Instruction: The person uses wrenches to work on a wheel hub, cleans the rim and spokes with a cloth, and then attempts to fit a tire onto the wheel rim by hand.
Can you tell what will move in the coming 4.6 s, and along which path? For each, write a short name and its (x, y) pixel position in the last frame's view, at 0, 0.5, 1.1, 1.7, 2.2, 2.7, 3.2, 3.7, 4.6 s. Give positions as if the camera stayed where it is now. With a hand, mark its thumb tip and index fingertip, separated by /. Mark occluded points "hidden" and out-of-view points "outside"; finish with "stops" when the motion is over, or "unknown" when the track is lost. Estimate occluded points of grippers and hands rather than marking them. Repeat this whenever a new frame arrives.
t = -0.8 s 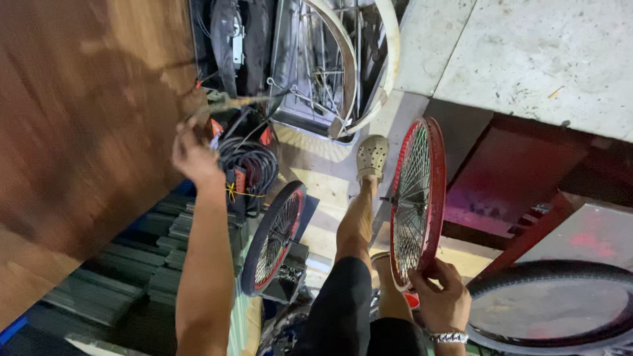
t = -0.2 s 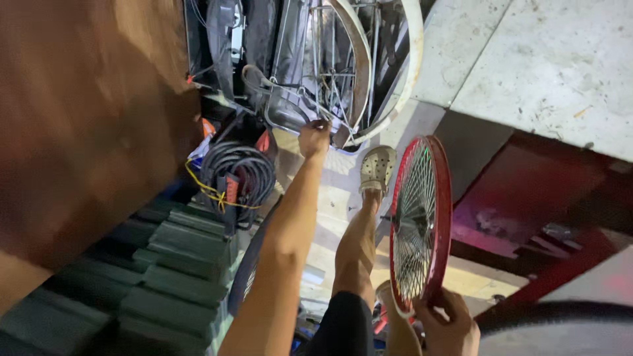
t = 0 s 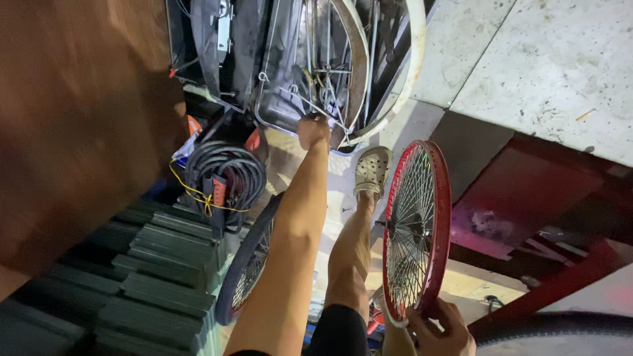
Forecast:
red spoked wheel rim: (416, 231) (419, 221) (432, 284) outside (419, 325) (412, 318) (412, 284) (400, 219) (393, 215)
black rubber rim strip: (312, 99) (290, 116) (313, 207) (243, 148) (236, 140) (242, 149) (286, 187) (313, 148) (283, 153)
left hand: (326, 114)/(317, 119) (305, 141)/(295, 130) (310, 282)/(304, 265) (202, 145)/(199, 145) (217, 134)/(213, 124) (183, 154)/(184, 147) (274, 241)/(275, 233) (302, 110)/(285, 106) (259, 80)/(258, 75)
right hand: (408, 316)/(420, 301) (414, 303)/(426, 291) outside/(445, 342) outside outside outside (404, 341)/(420, 327) (391, 285)/(402, 276) (382, 281)/(392, 272)

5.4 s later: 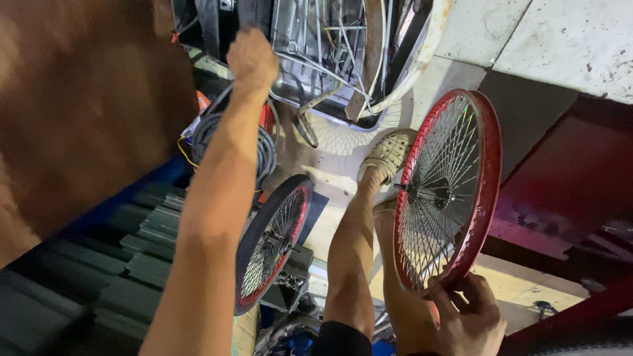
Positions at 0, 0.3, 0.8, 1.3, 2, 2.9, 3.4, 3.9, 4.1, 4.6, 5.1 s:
red spoked wheel rim: (446, 192) (447, 186) (449, 188) (455, 195) (463, 199) (464, 202) (534, 165) (485, 158) (482, 151) (472, 158) (472, 158)
black rubber rim strip: (302, 117) (323, 120) (341, 96) (353, 83) (325, 87) (340, 91) (334, 97) (337, 94) (337, 91) (334, 99) (311, 85)
pair of white fenders with wire stays: (388, 49) (388, 49) (388, 49) (388, 49) (388, 49) (388, 49) (388, 49) (388, 49) (388, 49) (406, 44) (430, 41)
left hand: (268, 52)/(258, 43) (314, 149)/(311, 147) (345, 107)/(325, 93) (360, 79)/(355, 78) (328, 82)/(324, 80) (339, 79)/(333, 80) (342, 83)/(338, 81) (343, 81)/(338, 79) (345, 83)/(340, 78) (343, 94)/(343, 91) (319, 85)/(317, 79)
right hand: (429, 287)/(444, 278) (434, 280)/(449, 270) (434, 282)/(450, 269) (437, 291)/(452, 282) (447, 293)/(460, 281) (448, 292)/(461, 282) (551, 249)/(556, 241) (461, 233)/(459, 229) (446, 224)/(437, 227) (358, 87)/(372, 85) (403, 116)/(409, 107)

